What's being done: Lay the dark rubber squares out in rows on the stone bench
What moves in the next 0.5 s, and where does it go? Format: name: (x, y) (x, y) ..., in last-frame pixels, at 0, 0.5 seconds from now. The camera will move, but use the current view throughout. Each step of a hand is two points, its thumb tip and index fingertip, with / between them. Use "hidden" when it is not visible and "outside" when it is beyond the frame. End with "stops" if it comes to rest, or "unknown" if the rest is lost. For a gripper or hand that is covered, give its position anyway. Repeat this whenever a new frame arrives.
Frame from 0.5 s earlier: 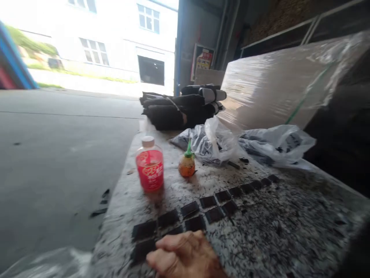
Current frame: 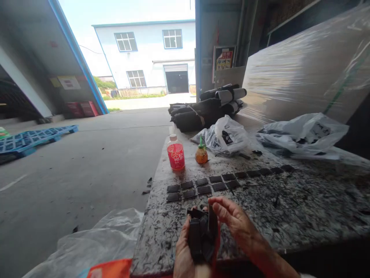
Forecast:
right hand: (210, 204)/(204, 205) (231, 198)/(234, 201)

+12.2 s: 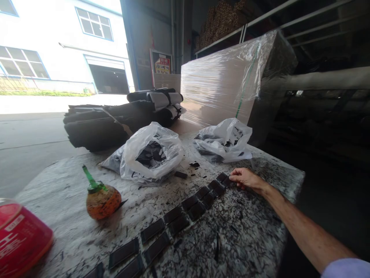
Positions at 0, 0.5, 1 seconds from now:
dark rubber square: (228, 181) (228, 181) (224, 197)
right hand: (228, 176)/(229, 178) (226, 177)/(226, 177) (223, 195)/(221, 189)

